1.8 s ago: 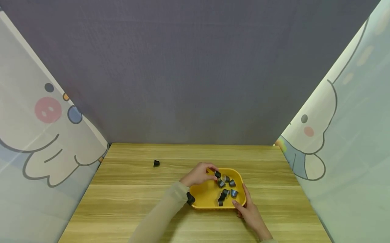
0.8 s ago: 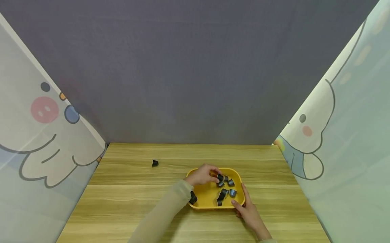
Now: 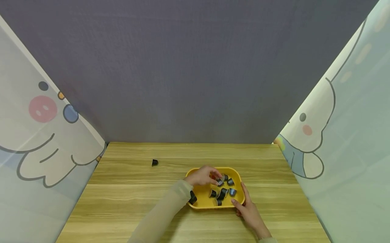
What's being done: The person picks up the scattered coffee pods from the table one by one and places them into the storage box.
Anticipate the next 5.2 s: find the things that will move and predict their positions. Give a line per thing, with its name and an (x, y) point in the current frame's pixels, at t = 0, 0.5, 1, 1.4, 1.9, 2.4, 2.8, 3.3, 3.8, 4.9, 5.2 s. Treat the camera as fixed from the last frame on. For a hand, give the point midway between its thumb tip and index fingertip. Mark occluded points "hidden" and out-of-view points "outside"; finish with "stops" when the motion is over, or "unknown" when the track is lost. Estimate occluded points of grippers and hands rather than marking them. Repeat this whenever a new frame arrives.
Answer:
left hand: (221, 185) (221, 184) (220, 181) (215, 176) (202, 169) (186, 164) (167, 158) (156, 159) (154, 161) (154, 169) (154, 169)

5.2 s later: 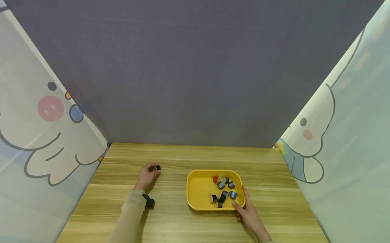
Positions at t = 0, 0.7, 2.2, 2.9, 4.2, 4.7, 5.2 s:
black coffee pod: (158, 167) (160, 169) (173, 172) (183, 178) (203, 187) (212, 180) (219, 181)
left hand: (156, 171) (158, 172) (172, 175) (183, 182) (204, 191) (214, 185) (220, 186)

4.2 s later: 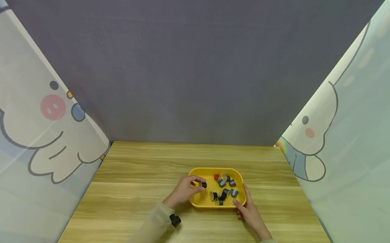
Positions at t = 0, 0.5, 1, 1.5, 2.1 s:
black coffee pod: (204, 185) (213, 178) (220, 179) (224, 180) (216, 189)
left hand: (205, 189) (215, 183) (221, 184) (226, 185) (224, 189)

